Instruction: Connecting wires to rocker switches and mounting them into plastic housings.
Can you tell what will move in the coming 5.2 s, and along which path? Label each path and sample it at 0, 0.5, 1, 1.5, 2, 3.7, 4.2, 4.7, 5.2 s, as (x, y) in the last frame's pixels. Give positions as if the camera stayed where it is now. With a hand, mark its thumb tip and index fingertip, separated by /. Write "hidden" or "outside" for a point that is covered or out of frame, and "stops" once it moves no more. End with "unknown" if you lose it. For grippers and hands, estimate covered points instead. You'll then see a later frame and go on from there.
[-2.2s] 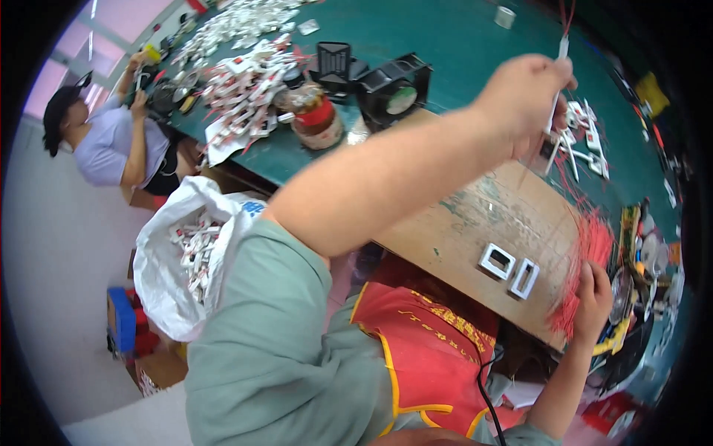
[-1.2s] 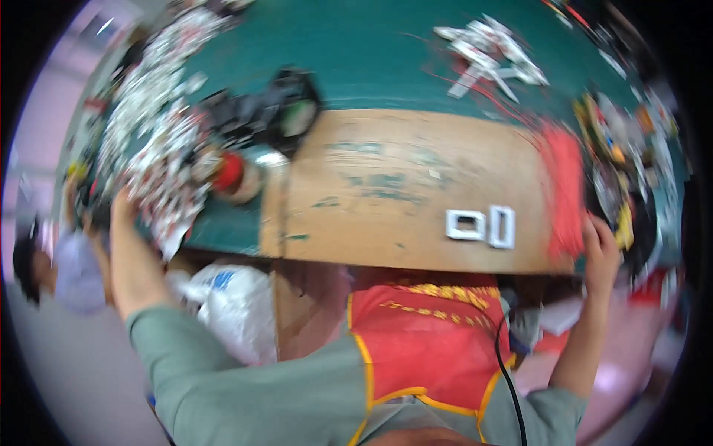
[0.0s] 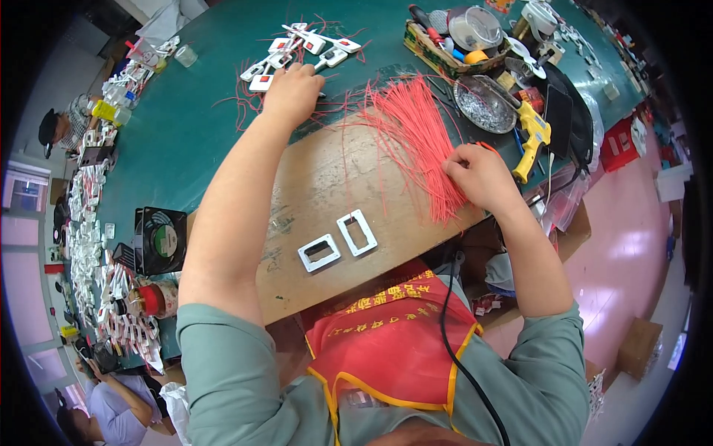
white plastic switch housing with stem: (285, 60) (251, 127) (281, 192) (288, 196) (286, 200) (292, 203) (302, 208) stops
pair of red wires: hidden hidden hidden hidden hidden (421, 113) (296, 90) (281, 94) (286, 108)
left hand: (309, 91)/(313, 89) (220, 84)/(224, 77) (248, 142)/(267, 142) (255, 144)/(275, 145) (255, 147)/(276, 150) (267, 152)/(287, 153) (303, 173)/(307, 165) stops
right hand: (450, 166)/(453, 165) (453, 156)/(457, 168) (456, 159)/(462, 169) (457, 164)/(461, 174) (447, 161)/(455, 170) (426, 122)/(426, 132) (292, 75)/(297, 77) (283, 94)/(288, 94) (292, 152)/(298, 142)

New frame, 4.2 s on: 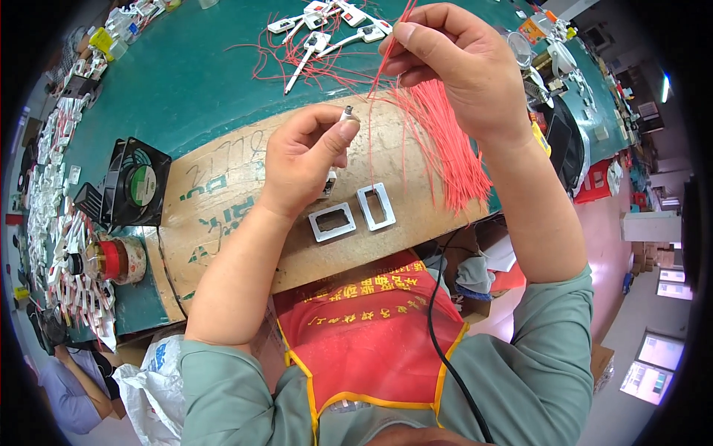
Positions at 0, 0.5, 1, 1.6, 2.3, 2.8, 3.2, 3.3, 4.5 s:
white plastic switch housing with stem: (332, 167) (333, 170) (330, 172) (328, 174) (328, 170) (295, 146) (288, 143) (286, 139) (34, 270)
pair of red wires: (394, 39) (374, 36) (363, 54) (357, 63) (350, 62) (246, 59) (234, 59) (222, 61) hidden
left hand: (351, 128)/(351, 122) (354, 129)/(354, 126) (350, 126)/(353, 124) (350, 119)/(351, 121) (347, 117)/(348, 120) (267, 85)/(275, 91) (260, 84)/(265, 90) (246, 83)/(256, 89) (29, 231)/(27, 228)
right hand: (402, 23)/(396, 28) (381, 37)/(376, 40) (358, 98)/(357, 93) (342, 86)/(342, 92) (337, 73)/(337, 80) (317, 166)/(323, 151) (311, 160)/(316, 153) (312, 161)/(319, 157) (508, 152)/(498, 150)

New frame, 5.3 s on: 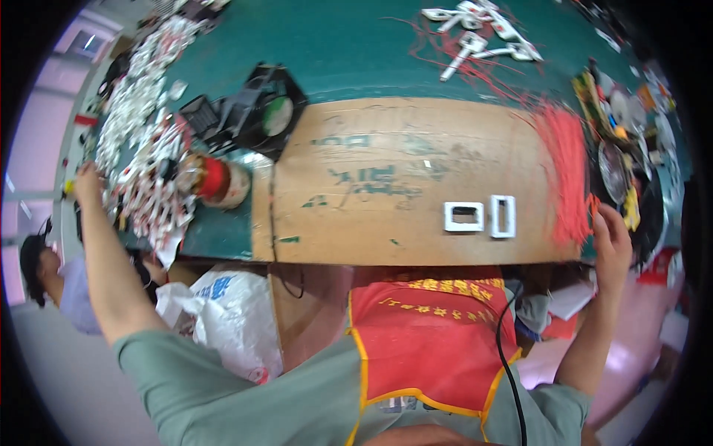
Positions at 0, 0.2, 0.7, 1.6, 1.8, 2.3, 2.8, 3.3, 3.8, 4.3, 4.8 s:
white plastic switch housing with stem: (463, 54) (463, 54) (463, 54) (474, 75) (456, 103) (455, 130) (449, 133) (461, 147) (468, 154) stops
pair of red wires: hidden hidden hidden hidden hidden hidden (585, 194) (606, 110) (528, 50) stops
left hand: (108, 156)/(104, 155) (107, 61)/(108, 57) (465, 44)/(454, 35) (468, 71)/(475, 51) (455, 87)/(456, 75) (450, 79)/(457, 76) (448, 76)/(462, 77) (469, 90)/(484, 99) (492, 112)/(503, 121) stops
right hand: (600, 219)/(601, 209) (593, 222)/(598, 212) (584, 239)/(589, 231) (572, 206)/(578, 213) (570, 203)/(576, 207) (577, 201)/(581, 203) (586, 196)/(582, 201) (597, 141)/(587, 141) (536, 38)/(524, 38) (531, 53)/(522, 49) (530, 60)/(521, 55)

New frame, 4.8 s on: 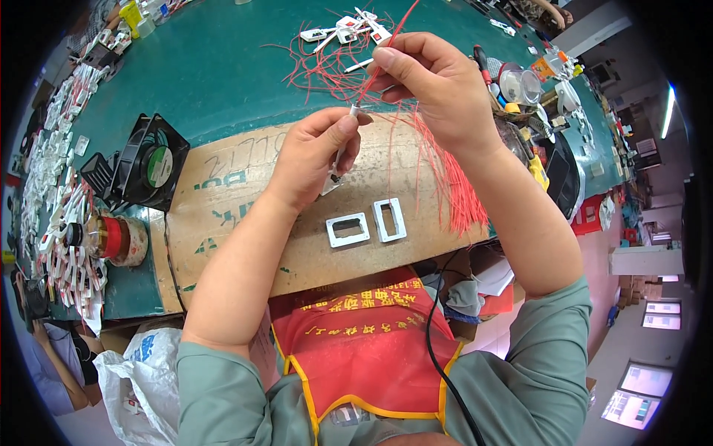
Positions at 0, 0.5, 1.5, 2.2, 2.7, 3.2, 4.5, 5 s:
white plastic switch housing with stem: (335, 165) (336, 165) (337, 164) (334, 162) (334, 160) (304, 132) (277, 38) hidden
pair of red wires: (387, 47) (377, 55) (367, 69) (358, 74) (354, 78) (264, 58) hidden hidden
left hand: (352, 116)/(368, 124) (353, 118)/(368, 125) (344, 120)/(357, 126) (341, 119)/(353, 123) (337, 119)/(348, 129) (278, 88)/(295, 92) (196, 28)/(217, 26) unknown
right hand: (385, 55)/(377, 53) (359, 85)/(355, 84) (353, 75)/(353, 82) (346, 93)/(351, 100) (344, 98)/(344, 95) (331, 161)/(337, 156) (430, 164)/(430, 149) (508, 179)/(503, 171)

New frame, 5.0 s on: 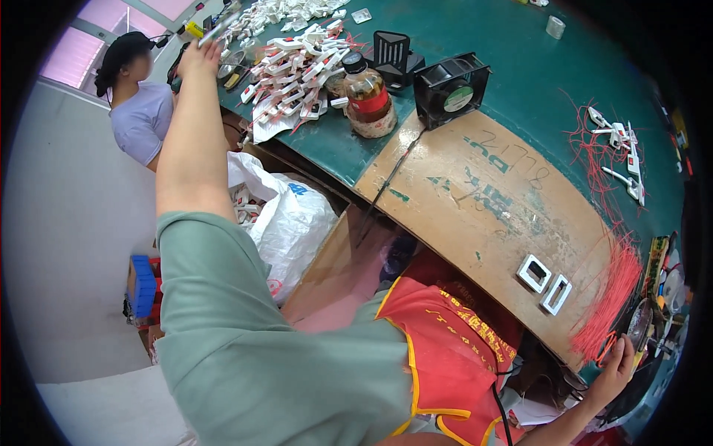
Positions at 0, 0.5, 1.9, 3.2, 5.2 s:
white plastic switch housing with stem: (217, 31) hidden (236, 66) hidden hidden
tangle of loose red wires: (594, 167) (594, 167) (594, 167) (591, 172) (570, 140)
left hand: (199, 39)/(207, 39) (240, 76)/(245, 78) (243, 49)/(241, 49) (593, 187)/(599, 152) (580, 118)/(579, 112)
right hand: (623, 344)/(624, 336) (615, 355)/(616, 349) (616, 362)/(618, 354) (594, 343)/(606, 338) (575, 212)/(579, 214)

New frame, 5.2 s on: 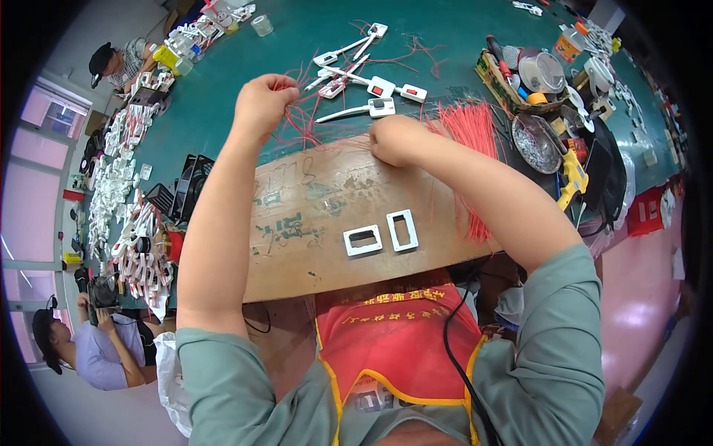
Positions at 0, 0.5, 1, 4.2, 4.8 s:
tangle of loose red wires: (299, 120) (321, 117) (356, 110) hidden hidden
left hand: (292, 94)/(291, 89) (315, 106)/(317, 105) (328, 86)/(318, 74) (310, 95)/(311, 83) (337, 120)/(334, 116)
right hand: (371, 150)/(382, 143) (316, 97)/(303, 114) (349, 89)/(344, 93) (575, 350)/(574, 347) (539, 144)/(537, 120)

